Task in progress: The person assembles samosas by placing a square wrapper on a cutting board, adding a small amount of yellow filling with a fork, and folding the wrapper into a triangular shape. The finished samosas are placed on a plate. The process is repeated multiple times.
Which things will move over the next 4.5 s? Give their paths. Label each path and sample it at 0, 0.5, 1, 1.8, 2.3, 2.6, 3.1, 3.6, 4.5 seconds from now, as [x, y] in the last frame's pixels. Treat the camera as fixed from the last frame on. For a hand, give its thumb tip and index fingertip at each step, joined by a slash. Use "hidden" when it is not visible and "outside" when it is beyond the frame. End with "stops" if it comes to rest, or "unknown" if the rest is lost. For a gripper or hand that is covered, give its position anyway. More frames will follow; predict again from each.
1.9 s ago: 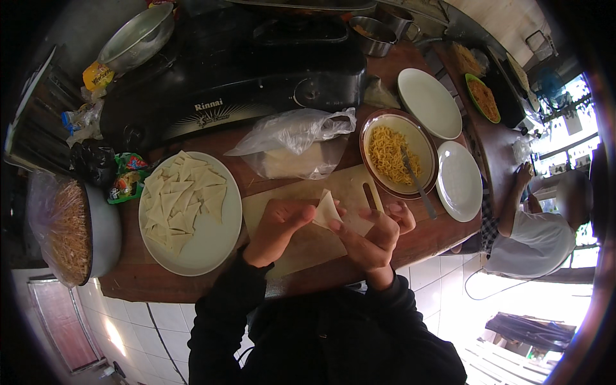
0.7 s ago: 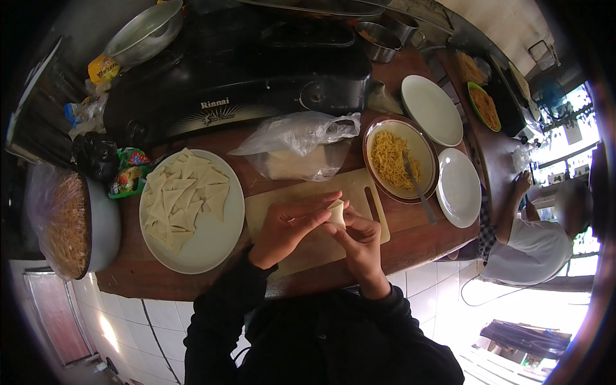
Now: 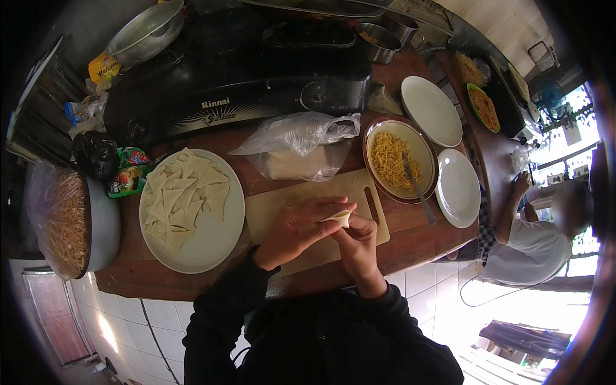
left hand: [337, 226]/[346, 205] [337, 230]/[345, 218] [337, 238]/[341, 223] [333, 241]/[341, 228] [334, 233]/[335, 223] [331, 231]/[334, 224] [338, 237]/[345, 221] [327, 227]/[342, 211] [339, 233]/[346, 225]
right hand: [325, 231]/[324, 222] [346, 232]/[348, 213] [346, 230]/[349, 227] [338, 237]/[339, 230] [351, 226]/[353, 217] [350, 225]/[348, 215] [338, 229]/[338, 223] [371, 203]/[356, 209] [356, 212]/[352, 222]

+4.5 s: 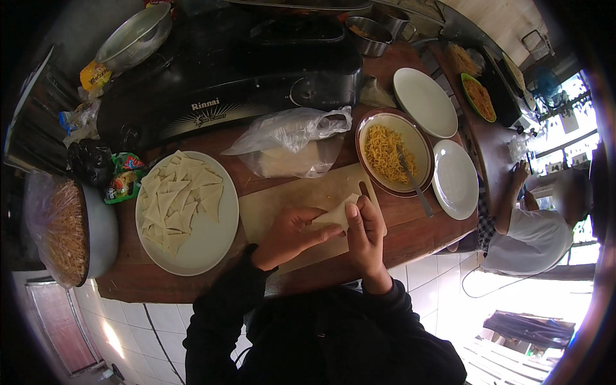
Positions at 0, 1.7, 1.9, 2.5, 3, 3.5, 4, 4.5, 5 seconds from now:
folded triangular samosa: [338, 214] [345, 222] [345, 221] [341, 209] [344, 210] [283, 204] [173, 188] [180, 173] [180, 173]
left hand: [333, 229]/[341, 221] [335, 233]/[335, 231] [334, 235]/[332, 236] [333, 226]/[333, 212] [338, 224]/[340, 213] [285, 217]/[280, 214] [165, 181]/[166, 180] [193, 201]/[184, 190] [282, 168]/[291, 151]
right hand: [350, 207]/[347, 218] [360, 206]/[355, 214] [362, 208]/[356, 214] [351, 212]/[343, 212] [361, 206]/[351, 210] [406, 208]/[393, 215] [390, 217]/[386, 222] [373, 215]/[371, 215] [307, 142]/[304, 118]

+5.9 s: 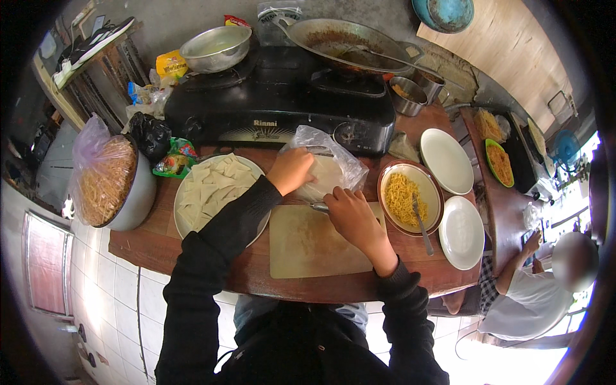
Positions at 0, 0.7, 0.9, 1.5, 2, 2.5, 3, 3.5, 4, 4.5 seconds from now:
square dough wrapper: hidden [327, 173] [329, 170] [334, 205] [353, 215] [344, 220] stops
metal fork: [421, 223] [421, 223] [421, 223] [421, 223] [421, 227] [437, 209] [441, 206] [449, 232] [445, 202] [429, 203]
kitchen knife: [323, 208] [325, 207] [329, 196] [315, 163] [327, 168] stops
left hand: [313, 178]/[308, 162] [316, 175]/[316, 167] [318, 161]/[315, 157] [330, 202]/[332, 199] [344, 211]/[351, 211] [332, 207]/[339, 210] stops
right hand: [336, 209]/[333, 207] [334, 211]/[334, 203] [337, 202]/[339, 191] [344, 166]/[353, 154] [423, 247]/[438, 237] [447, 209]/[444, 208] [463, 209]/[460, 207] [471, 236]/[469, 235] [467, 208]/[461, 205] [448, 209]/[443, 206]

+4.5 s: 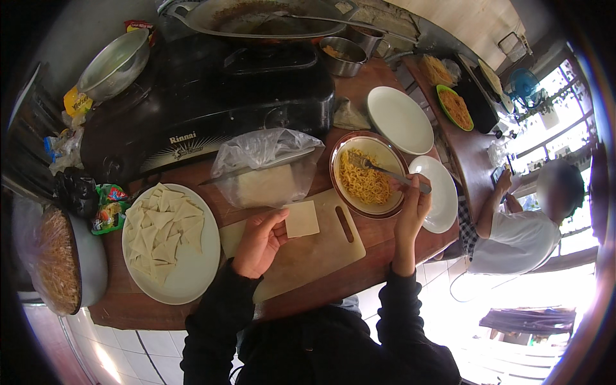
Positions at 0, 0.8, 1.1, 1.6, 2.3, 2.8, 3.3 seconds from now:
metal fork: [393, 175] [390, 176] [391, 176] [413, 177] [384, 203] [366, 212] [360, 212]
small portion of yellow noodle filling: hidden hidden hidden [376, 158] [330, 200] [303, 213] [303, 215]
right hand: [417, 180]/[409, 175] [415, 184]/[409, 178] [420, 186]/[410, 180] [447, 192]/[437, 185] [435, 206]/[418, 201] [417, 212]/[403, 207] [387, 211]/[386, 204]

